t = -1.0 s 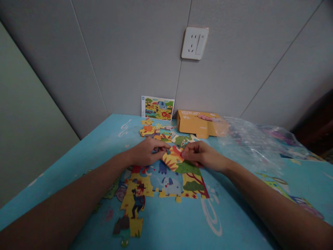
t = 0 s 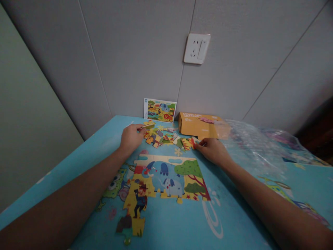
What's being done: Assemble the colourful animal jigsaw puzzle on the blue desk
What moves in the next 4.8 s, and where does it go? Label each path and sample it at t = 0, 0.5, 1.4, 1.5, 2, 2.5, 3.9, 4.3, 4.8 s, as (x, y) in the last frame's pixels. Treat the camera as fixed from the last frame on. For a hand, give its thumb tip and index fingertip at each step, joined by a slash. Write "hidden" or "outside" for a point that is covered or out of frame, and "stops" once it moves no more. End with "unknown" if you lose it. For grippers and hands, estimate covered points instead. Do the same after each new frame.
yellow puzzle piece with grass tufts: (149, 123) (149, 123) (146, 120) (137, 116) (159, 138) (172, 165) (184, 219) (163, 218) (188, 214)
left hand: (144, 129)/(145, 128) (139, 135)/(143, 130) (145, 121)/(140, 119) (137, 118)/(133, 117) (152, 137)/(151, 134) (168, 158)/(172, 154) (158, 141)/(160, 144) (154, 131)/(149, 138) (166, 165)/(157, 170)
right hand: (196, 145)/(199, 149) (196, 144)/(198, 148) (196, 145)/(197, 148) (197, 144)/(198, 147) (180, 153)/(182, 157) (173, 160)/(181, 167) (187, 207)/(197, 213) (169, 200)/(180, 210) (190, 199)/(202, 206)

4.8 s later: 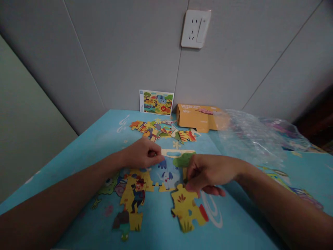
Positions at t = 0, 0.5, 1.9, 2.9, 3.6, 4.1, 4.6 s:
yellow puzzle piece with grass tufts: (187, 208) (209, 213) (204, 212) (169, 192) (163, 191) (163, 193) (160, 194)
left hand: (164, 159)/(155, 164) (165, 173)/(175, 170) (164, 187)/(182, 170) (164, 179)/(176, 162) (165, 171)/(176, 161) (166, 167)/(176, 162) (167, 164)/(175, 161)
right hand: (188, 192)/(201, 199) (212, 200)/(230, 206) (214, 226)/(200, 191) (174, 207)/(174, 177) (164, 206)/(170, 179) (163, 209)/(169, 181) (165, 214)/(165, 183)

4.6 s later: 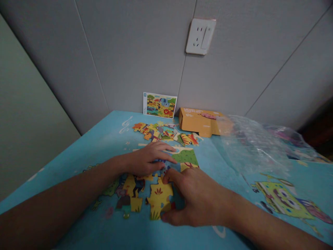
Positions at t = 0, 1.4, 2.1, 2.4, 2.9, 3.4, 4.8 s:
yellow puzzle piece with grass tufts: (161, 199) (153, 196) stops
orange and blue vehicle puzzle piece: (153, 135) (153, 135) (153, 135) (153, 135) (151, 133) (154, 133) (169, 153)
left hand: (169, 167)/(178, 166) (162, 173)/(176, 166) (164, 169)/(173, 162) (156, 138)/(152, 129) (154, 140)/(148, 133) (155, 135)/(151, 133) (162, 144)/(168, 142)
right hand: (166, 221)/(167, 187) (159, 205)/(153, 199) (176, 166)/(180, 170) (181, 155)/(181, 147) (181, 155)/(180, 149) (180, 156)/(180, 149) (176, 154)/(186, 167)

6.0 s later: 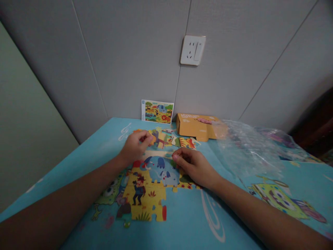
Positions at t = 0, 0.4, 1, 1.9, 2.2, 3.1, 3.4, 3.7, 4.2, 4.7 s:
orange and blue vehicle puzzle piece: (158, 139) (130, 129) hidden hidden hidden hidden hidden hidden hidden (130, 135)
yellow puzzle piece with green tail: hidden (149, 136) (149, 136) (149, 138) (149, 138) (149, 137) (149, 136) (150, 137) (150, 139) (164, 164)
left hand: (152, 138)/(150, 144) (126, 130)/(120, 129) (137, 138)/(142, 134) (149, 142)/(151, 135) (151, 142)/(149, 135) (149, 141)/(149, 131) (147, 137)/(148, 130) (145, 136)/(147, 134) (144, 134)/(145, 133) (160, 159)/(169, 149)
right hand: (173, 157)/(174, 162) (173, 160)/(174, 165) (173, 162)/(175, 167) (171, 165)/(171, 169) (172, 164)/(171, 169) (172, 165)/(172, 170) (173, 165)/(172, 170) (173, 166)/(172, 170) (172, 163)/(171, 165) (171, 157)/(175, 164)

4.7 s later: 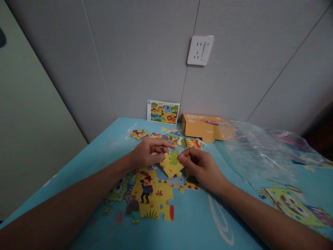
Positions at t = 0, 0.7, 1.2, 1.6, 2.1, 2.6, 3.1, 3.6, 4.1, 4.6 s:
yellow puzzle piece with green tail: (171, 164) (136, 199) (164, 190) (164, 200) (162, 240) stops
left hand: (167, 159)/(176, 150) (142, 193)/(153, 185) (164, 185)/(160, 177) (163, 191)/(159, 194) (166, 186)/(155, 191) (165, 184)/(155, 188) stops
right hand: (179, 157)/(182, 165) (178, 160)/(184, 171) (171, 180)/(182, 190) (169, 192)/(166, 179) (171, 236)/(165, 215) (171, 244)/(174, 225) outside/(176, 230) outside/(176, 232) outside/(166, 224) outside/(165, 231)

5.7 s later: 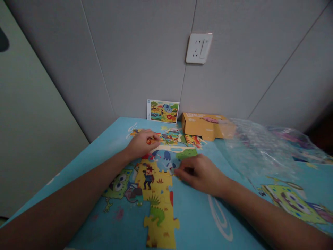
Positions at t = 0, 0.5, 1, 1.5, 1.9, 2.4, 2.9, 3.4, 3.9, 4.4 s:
light blue multicoloured puzzle piece: hidden (170, 137) (170, 137) (169, 136) (168, 134) (167, 136) (166, 138) (152, 139) (153, 138) hidden
green and cream puzzle piece: hidden hidden hidden hidden hidden hidden hidden (185, 139) (183, 140) (171, 141)
left hand: (161, 144)/(159, 143) (157, 143)/(159, 137) (157, 143)/(160, 137) (157, 144)/(160, 138) (162, 136)/(166, 131) (166, 144)/(167, 128) (166, 145)/(163, 131) (150, 137)/(148, 128) (158, 138)/(159, 128) (166, 147)/(170, 134)
right hand: (177, 171)/(184, 179) (193, 145)/(193, 143) (183, 144)/(186, 149) (173, 141)/(174, 137) (175, 141)/(171, 138) (170, 148)/(170, 128) (171, 148)/(170, 129) (184, 143)/(185, 137) (185, 139)/(183, 130) (176, 137)/(177, 139)

